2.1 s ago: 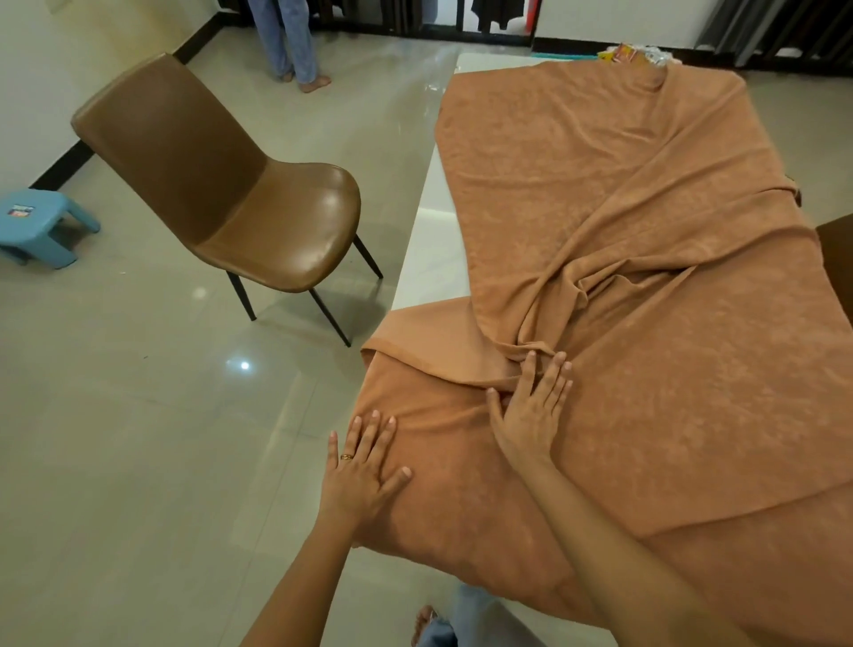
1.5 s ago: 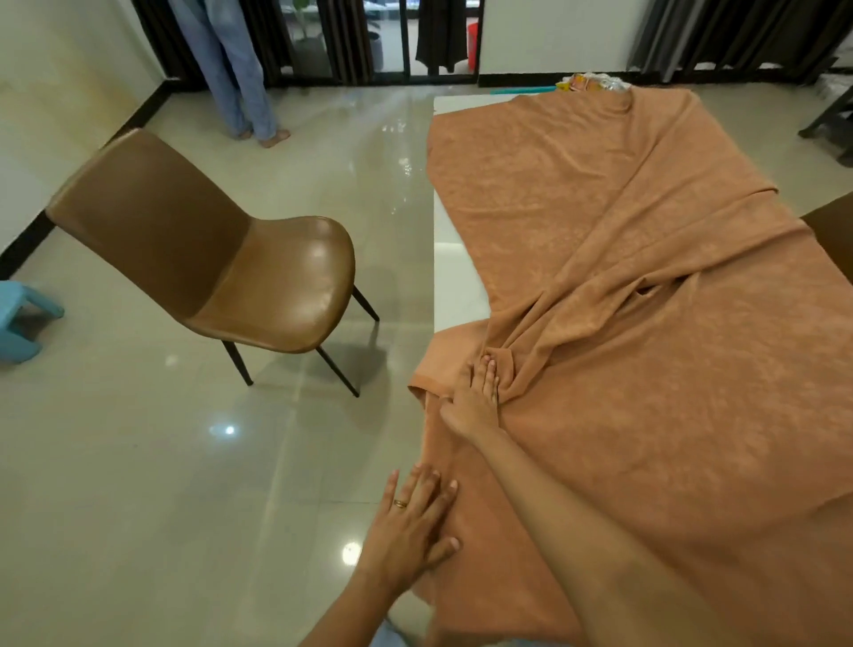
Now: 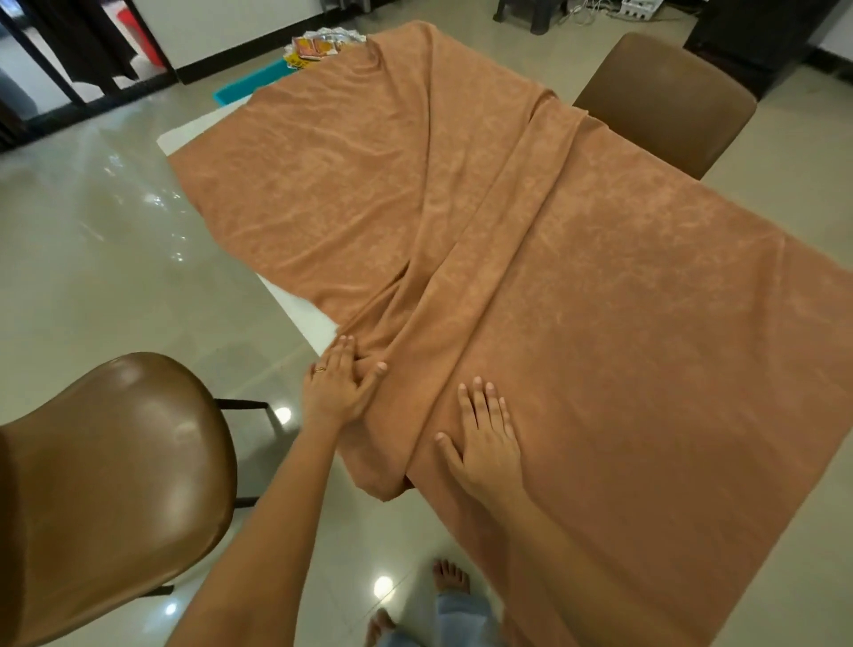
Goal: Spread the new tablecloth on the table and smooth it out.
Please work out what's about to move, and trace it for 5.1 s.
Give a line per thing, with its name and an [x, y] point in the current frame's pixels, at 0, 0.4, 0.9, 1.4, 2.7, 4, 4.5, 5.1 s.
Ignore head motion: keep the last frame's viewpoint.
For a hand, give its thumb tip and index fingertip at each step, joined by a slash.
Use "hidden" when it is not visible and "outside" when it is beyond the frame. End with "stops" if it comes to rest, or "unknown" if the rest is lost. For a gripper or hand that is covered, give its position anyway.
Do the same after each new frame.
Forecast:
orange-brown tablecloth: [540, 273] [520, 268] [458, 236] [430, 228] [432, 179] [329, 121] [319, 121] [354, 124]
left hand: [382, 363]/[348, 338] [287, 344]/[259, 357] [324, 299]/[305, 265] [252, 266]/[236, 257] [245, 201]/[223, 188] [183, 118]/[182, 118] [174, 135]/[166, 128] [215, 124]/[211, 109]
right hand: [442, 431]/[468, 387] [436, 384]/[455, 371] [314, 362]/[357, 328] [304, 307]/[336, 281] [282, 258]/[302, 228] [256, 160]/[286, 145] [232, 168]/[265, 147] [229, 172]/[256, 152]

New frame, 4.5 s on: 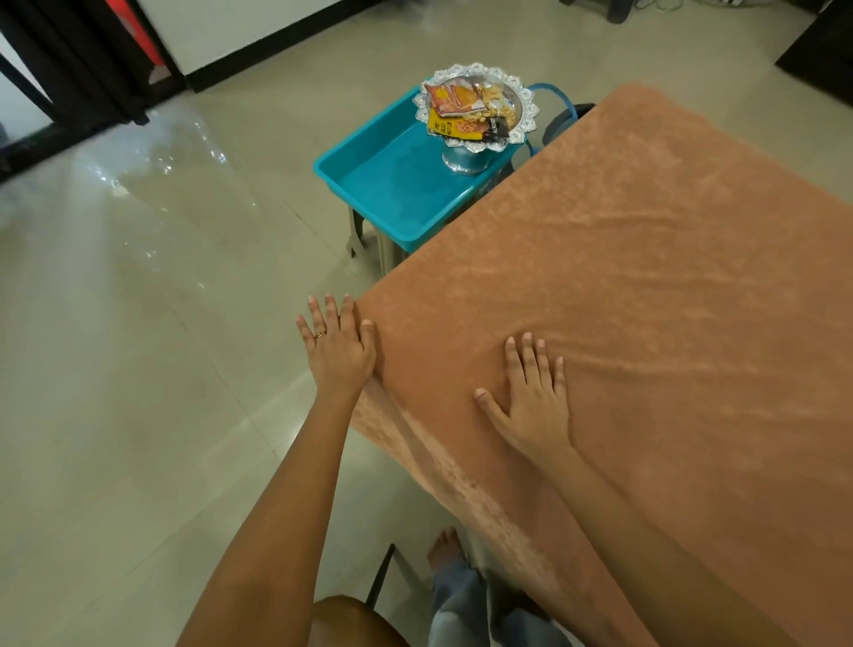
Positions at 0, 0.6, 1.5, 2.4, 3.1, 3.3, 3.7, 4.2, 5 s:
orange-brown tablecloth: [666, 340] [721, 342] [677, 325] [703, 364] [704, 374] [694, 370] [732, 405] [777, 444] [834, 474]
left hand: [365, 315]/[340, 294] [431, 297]/[409, 262] [463, 252]/[480, 235] [429, 276]/[442, 248] [406, 305]/[414, 273] [419, 319]/[431, 290] [422, 337]/[440, 309] [500, 405]/[521, 374] [643, 540]/[663, 501]
right hand: [485, 384]/[519, 339] [481, 393]/[506, 346] [455, 277]/[487, 256] [444, 343]/[480, 318] [449, 369]/[485, 342] [452, 366]/[487, 346] [489, 411]/[525, 388] [525, 441]/[558, 419] [646, 559]/[681, 537]

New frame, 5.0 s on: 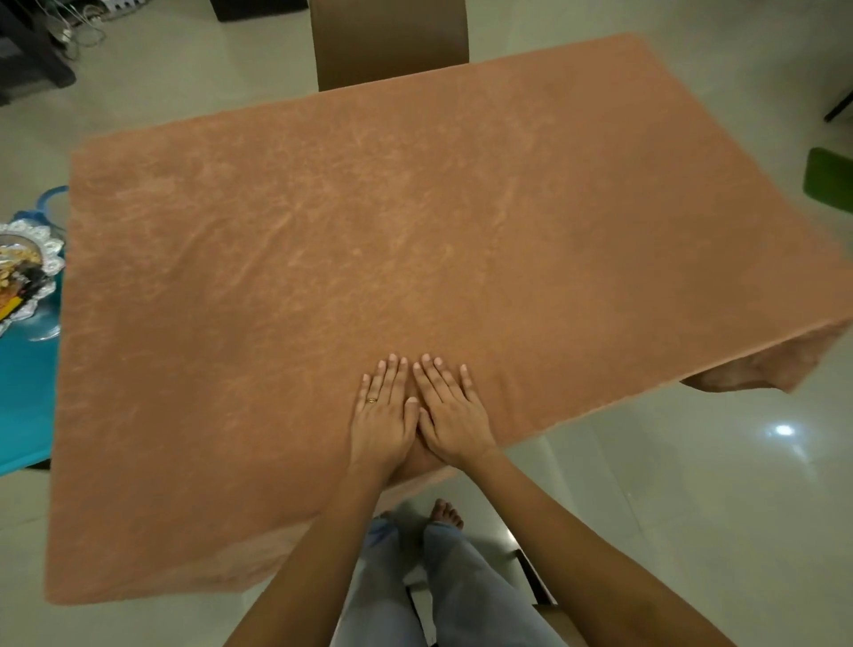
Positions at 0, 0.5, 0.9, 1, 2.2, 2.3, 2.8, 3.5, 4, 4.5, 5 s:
orange-brown tablecloth: [420, 253] [416, 247] [439, 238] [445, 234] [508, 229] [517, 222] [565, 216] [610, 213] [605, 209] [668, 196] [651, 179]
left hand: [410, 398]/[399, 364] [416, 402]/[400, 371] [480, 366]/[476, 333] [481, 370]/[476, 334] [586, 330]/[571, 307] [606, 321]/[591, 303] [666, 310]/[636, 280] [721, 287]/[692, 267] [732, 286]/[704, 260] [788, 253]/[746, 241] [787, 262]/[754, 248]
right hand: [425, 403]/[427, 366] [524, 368]/[545, 331] [480, 373]/[482, 340] [497, 367]/[499, 334] [703, 304]/[708, 276] [678, 306]/[683, 276] [720, 301]/[718, 271] [754, 290]/[742, 262] [817, 270]/[801, 244] [821, 267]/[798, 244] [801, 254]/[770, 238]

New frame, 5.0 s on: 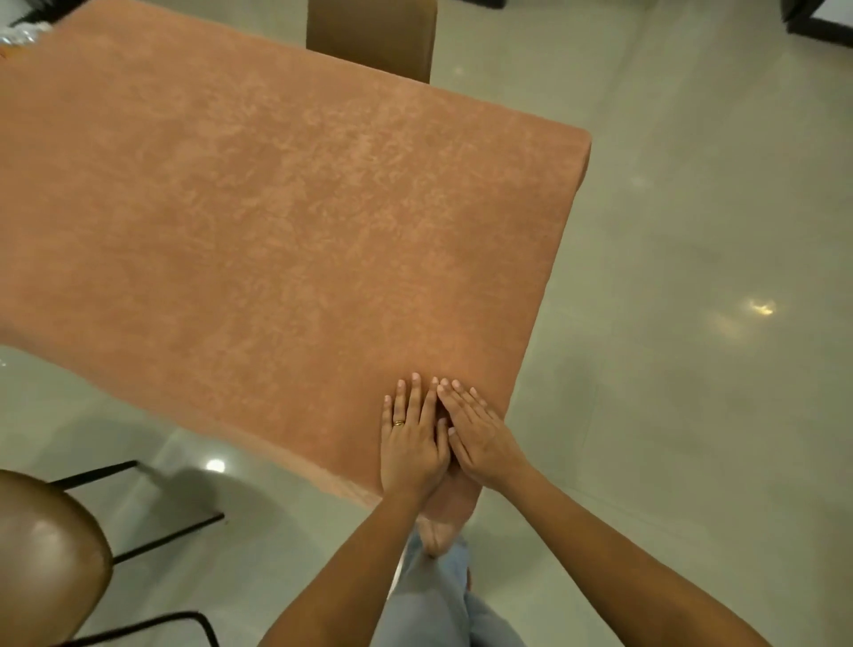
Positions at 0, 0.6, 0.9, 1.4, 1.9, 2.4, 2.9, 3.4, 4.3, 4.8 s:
orange-brown tablecloth: [267, 213] [258, 218] [274, 216] [319, 198] [322, 209] [316, 190] [326, 177] [321, 177] [356, 140] [371, 135]
left hand: [439, 421]/[427, 384] [448, 421]/[427, 380] [446, 421]/[420, 380] [470, 369]/[443, 358] [475, 365]/[445, 343] [482, 305]/[460, 299] [490, 291]/[455, 280] [489, 248]/[463, 248] [513, 191]/[493, 195] [529, 169]/[497, 178]
right hand: [451, 422]/[443, 386] [473, 378]/[464, 344] [453, 385]/[435, 353] [479, 335]/[456, 307] [492, 296]/[468, 273] [487, 295]/[464, 276] [515, 212]/[491, 193] [498, 252]/[469, 238] [537, 179]/[511, 168] [553, 139]/[526, 127]

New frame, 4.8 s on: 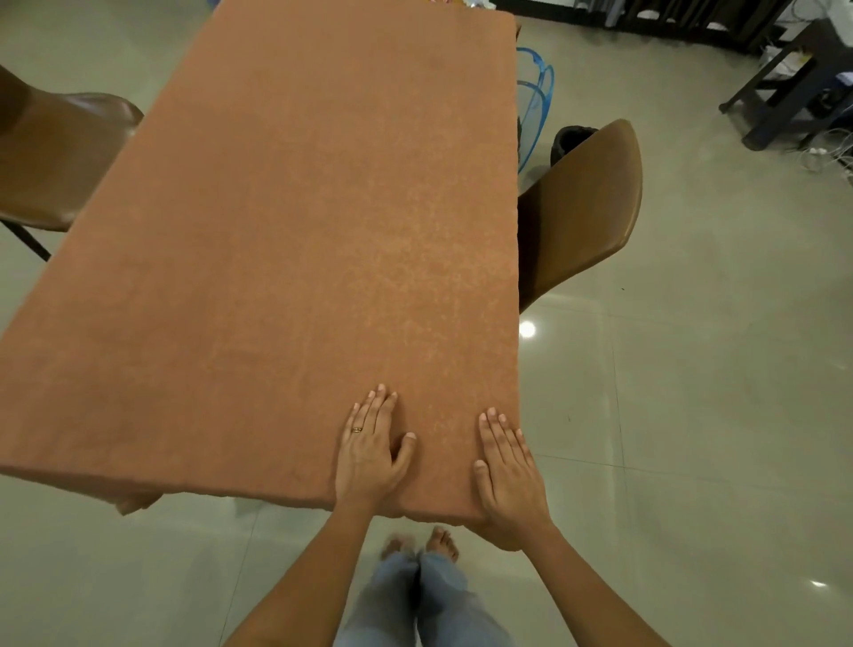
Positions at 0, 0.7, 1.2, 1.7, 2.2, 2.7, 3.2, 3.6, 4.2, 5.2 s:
orange-brown tablecloth: [313, 227] [340, 219] [363, 222] [361, 227] [359, 206] [369, 198] [375, 192] [381, 160] [382, 160] [388, 118]
left hand: [409, 433]/[390, 395] [452, 412]/[430, 399] [470, 418]/[433, 396] [484, 420]/[435, 391] [486, 394]/[438, 384] [486, 305]/[450, 307] [488, 312]/[452, 300] [483, 283]/[455, 290] [487, 237]/[457, 238] [479, 152]/[452, 163]
right hand: [480, 458]/[487, 416] [466, 407]/[458, 373] [499, 361]/[484, 328] [464, 388]/[443, 353] [487, 301]/[472, 277] [481, 301]/[461, 275] [479, 282]/[451, 264] [487, 222]/[461, 206] [487, 184]/[459, 172] [483, 154]/[456, 151]

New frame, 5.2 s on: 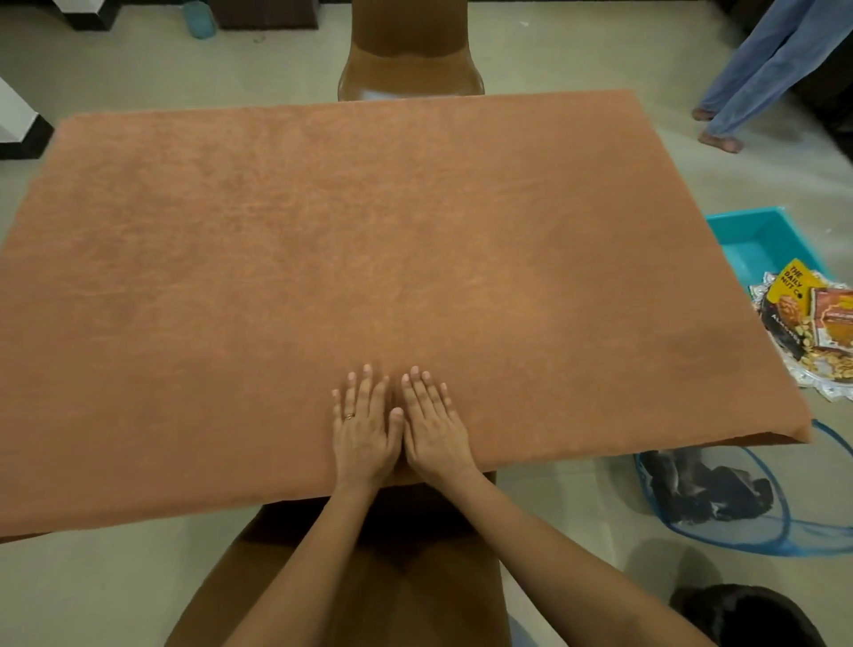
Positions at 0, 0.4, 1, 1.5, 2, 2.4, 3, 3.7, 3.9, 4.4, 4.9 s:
orange-brown tablecloth: [380, 273] [383, 275] [415, 272] [487, 268] [518, 268] [527, 268] [530, 264] [541, 253] [555, 246] [542, 251] [503, 257]
left hand: [402, 407]/[391, 378] [423, 404]/[412, 369] [537, 384]/[531, 353] [588, 385]/[568, 349] [659, 375]/[637, 342] [676, 390]/[654, 355] [667, 353]/[645, 319] [637, 262]/[605, 238] [650, 265]/[619, 239] [596, 272]/[557, 255] [470, 353]/[426, 343]
right hand: [408, 417]/[414, 379] [535, 396]/[549, 361] [564, 389]/[571, 365] [705, 383]/[708, 351] [690, 364]/[693, 330] [715, 381]/[719, 345] [701, 347]/[706, 312] [654, 239]/[659, 210] [670, 241]/[675, 212] [671, 246]/[671, 216] [699, 292]/[701, 264]

